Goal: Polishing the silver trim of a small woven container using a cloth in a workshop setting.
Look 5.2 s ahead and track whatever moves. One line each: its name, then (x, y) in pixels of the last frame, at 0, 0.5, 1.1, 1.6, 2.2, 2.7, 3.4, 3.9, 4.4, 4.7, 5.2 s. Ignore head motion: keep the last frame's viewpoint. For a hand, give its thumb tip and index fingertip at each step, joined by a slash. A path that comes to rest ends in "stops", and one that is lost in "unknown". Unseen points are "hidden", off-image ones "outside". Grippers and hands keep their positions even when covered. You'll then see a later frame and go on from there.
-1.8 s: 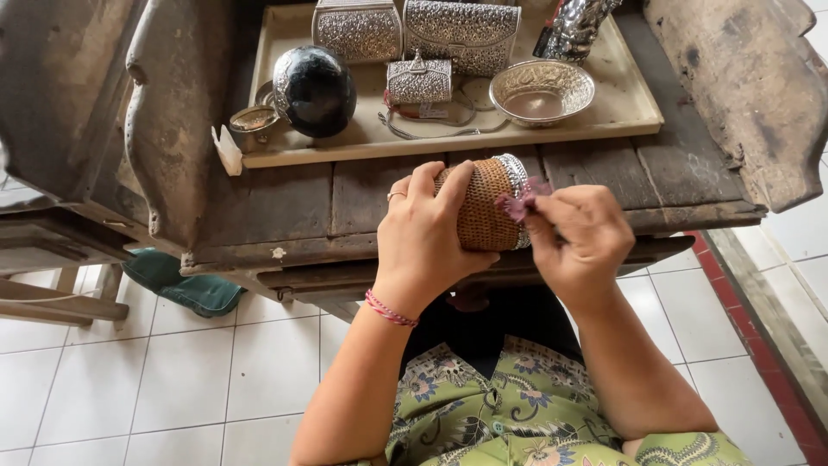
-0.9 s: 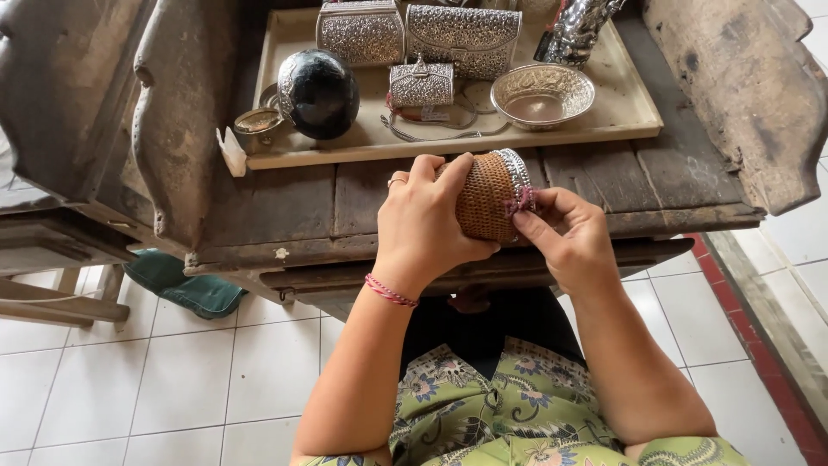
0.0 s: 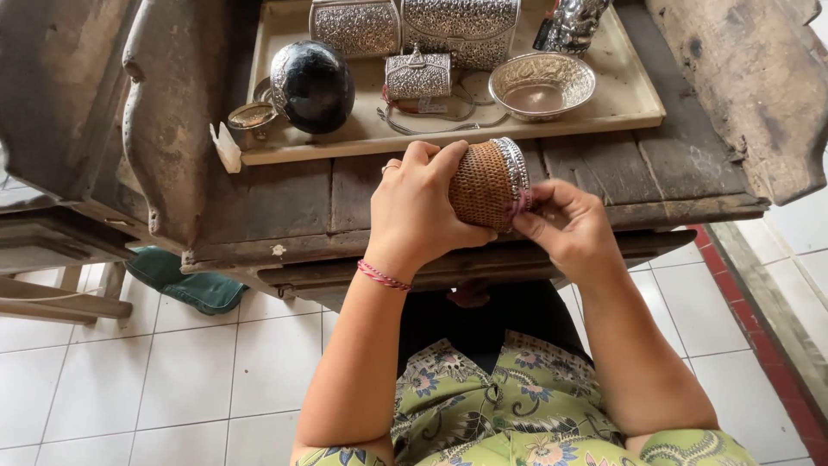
purple polishing cloth: (520, 205) (518, 205) (520, 213) (521, 201) (518, 189) (516, 190) (520, 213) (524, 195) (532, 182) (516, 179) (517, 177)
left hand: (482, 239)/(462, 148) (483, 237)/(464, 146) (485, 234)/(461, 143) (497, 254)/(468, 155) (488, 250)/(460, 156) (488, 246)/(458, 154) (491, 239)/(460, 151) stops
right hand: (504, 215)/(515, 200) (502, 217)/(516, 204) (506, 221)/(512, 207) (516, 207)/(514, 211) (508, 196)/(515, 216) (513, 200)/(513, 214) (513, 221)/(516, 218) (520, 204)/(542, 160) (524, 191)/(556, 147) (516, 143)/(551, 103) (519, 166)/(556, 124)

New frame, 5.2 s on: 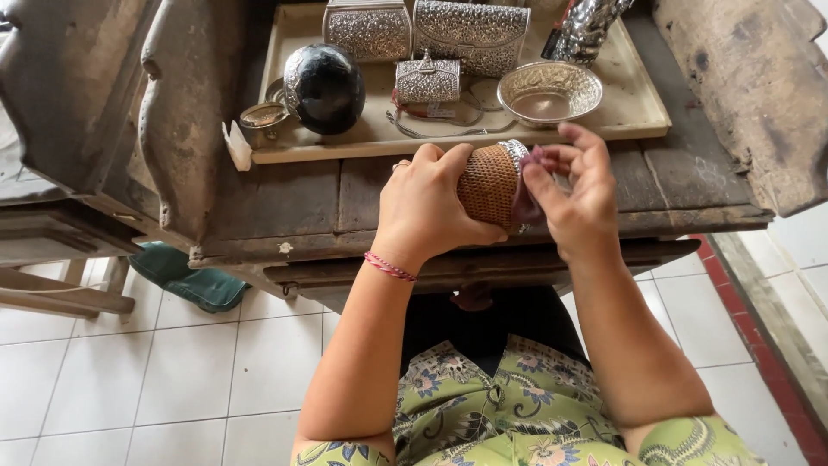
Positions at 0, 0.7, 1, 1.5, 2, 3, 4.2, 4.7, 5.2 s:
purple polishing cloth: (525, 181) (521, 175) (522, 190) (526, 186) (527, 202) (535, 198) (532, 223) (533, 219) (531, 213)
left hand: (498, 240)/(470, 153) (499, 231)/(470, 148) (498, 232)/(470, 149) (499, 235)/(469, 151) (497, 246)/(472, 159) (498, 226)/(470, 145) (503, 273)/(471, 166) (499, 263)/(470, 167) (496, 262)/(468, 163)
right hand: (528, 170)/(565, 130) (519, 176)/(550, 139) (520, 185)/(555, 147) (522, 182)/(554, 144) (522, 174)/(556, 136) (524, 206)/(553, 170) (528, 229)/(531, 229) (524, 230)/(573, 177) (522, 223)/(562, 175)

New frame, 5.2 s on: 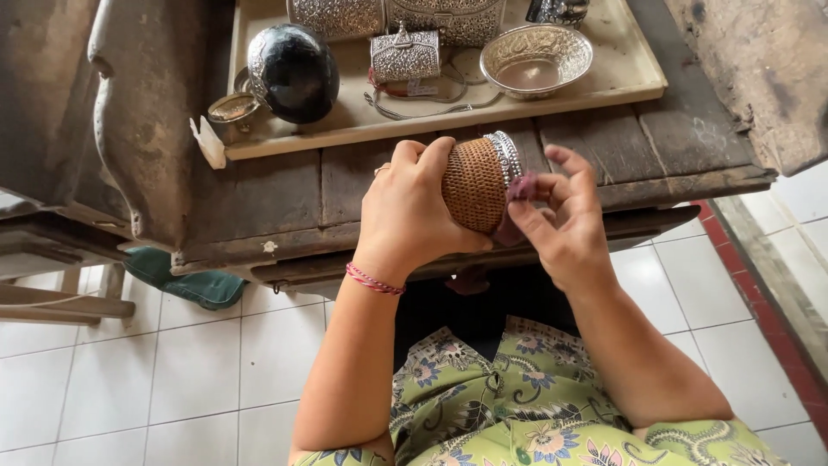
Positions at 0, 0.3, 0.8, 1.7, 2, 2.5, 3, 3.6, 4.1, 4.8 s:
woven container with silver trim: (474, 183) (470, 181) (469, 175) (470, 174) (468, 171) (463, 173) (459, 172) (462, 171) stops
left hand: (484, 248)/(449, 145) (483, 247)/(447, 145) (481, 238)/(447, 141) (481, 222)/(445, 135) (479, 180)/(451, 123) (445, 181)/(434, 163) (430, 197)/(387, 169) (300, 169)/(294, 179) (438, 178)/(436, 186) (482, 160)/(444, 92)
right hand: (509, 205)/(549, 151) (508, 160)/(550, 111) (502, 171)/(546, 120) (502, 205)/(521, 180) (501, 204)/(503, 202) (506, 202)/(507, 206) stops

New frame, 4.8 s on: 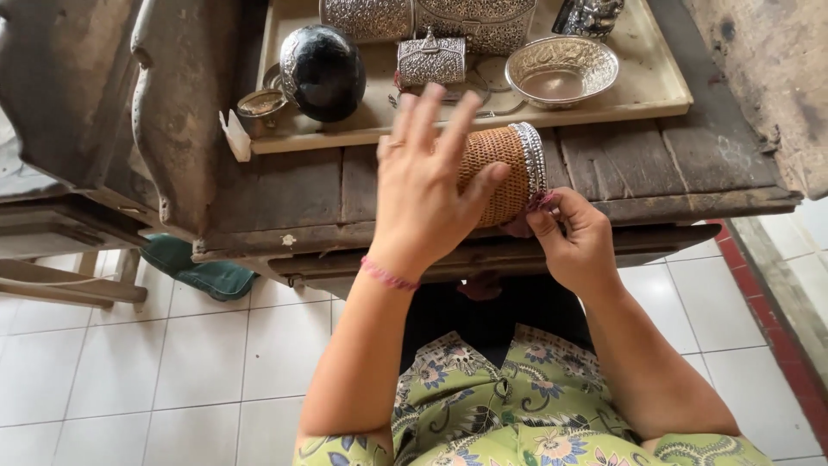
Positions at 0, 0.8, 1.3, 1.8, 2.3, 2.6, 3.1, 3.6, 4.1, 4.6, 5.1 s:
woven container with silver trim: (490, 176) (502, 173) (500, 180) (504, 181) (501, 181) (500, 180) (500, 177) (504, 191) (503, 185) stops
purple polishing cloth: (537, 205) (532, 179) (533, 180) (534, 179) (535, 173) (534, 185) (533, 186) (547, 193) (538, 190) stops
left hand: (508, 165)/(475, 97) (509, 168)/(494, 128) (504, 168)/(487, 133) (511, 178)/(491, 140) (507, 174)/(489, 139) (505, 171)/(489, 138) (504, 165)/(488, 132) (506, 175)/(488, 152) (506, 167)/(488, 142) stops
right hand: (531, 212)/(530, 216) (538, 169)/(536, 193) (534, 180)/(530, 198) (526, 159)/(530, 186) (533, 167)/(529, 185) (532, 181)/(535, 170) (529, 187)/(531, 203) (540, 195)/(538, 218) (531, 191)/(533, 208) (527, 190)/(530, 209) (533, 180)/(540, 213)

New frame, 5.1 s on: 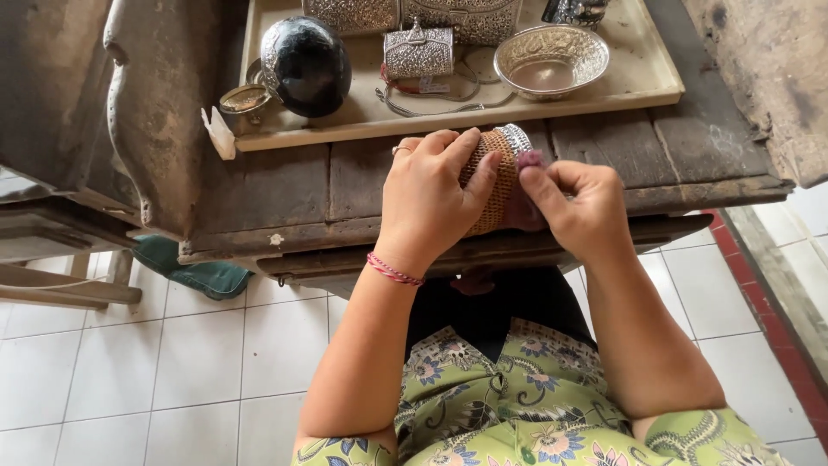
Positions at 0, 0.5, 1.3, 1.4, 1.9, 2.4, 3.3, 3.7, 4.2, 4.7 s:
purple polishing cloth: (524, 181) (523, 181) (539, 195) (537, 186) (535, 183) (532, 177) (525, 192) (526, 173) stops
left hand: (494, 160)/(477, 133) (492, 156)/(476, 132) (495, 150)/(476, 126) (493, 151)/(475, 128) (500, 175)/(481, 141) (502, 175)/(485, 141) (500, 168)/(485, 137) (499, 170)/(484, 137) (497, 170)/(482, 138) (503, 173)/(482, 136)
right hand: (525, 172)/(533, 206) (526, 175)/(526, 200) (517, 209)/(517, 209) (525, 187)/(529, 188) (533, 184)/(551, 156) (523, 180)/(543, 167) (527, 175)/(535, 168) (531, 146)/(547, 123) (537, 154)/(557, 130) (531, 149)/(549, 128)

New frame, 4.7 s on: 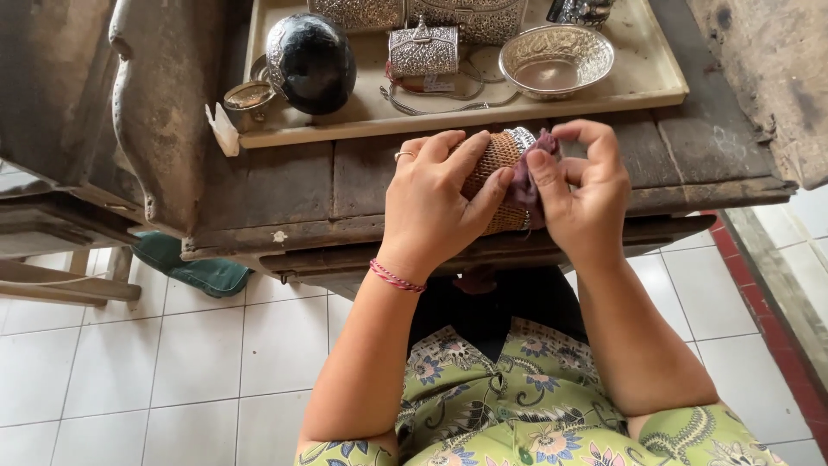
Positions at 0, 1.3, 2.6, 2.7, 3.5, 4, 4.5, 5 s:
purple polishing cloth: (529, 171) (533, 194) (543, 169) (546, 181) (520, 220) (521, 175) (520, 159) (520, 156)
left hand: (506, 174)/(486, 136) (517, 183)/(486, 135) (513, 192)/(481, 128) (515, 189)/(480, 129) (518, 185)/(481, 126) (512, 188)/(482, 127) stops
right hand: (534, 149)/(552, 129) (520, 193)/(532, 193) (529, 161)/(551, 147) (541, 172)/(558, 175) (527, 198)/(550, 192) (500, 137)/(524, 152) (515, 129)/(537, 138) (533, 131)/(545, 149)

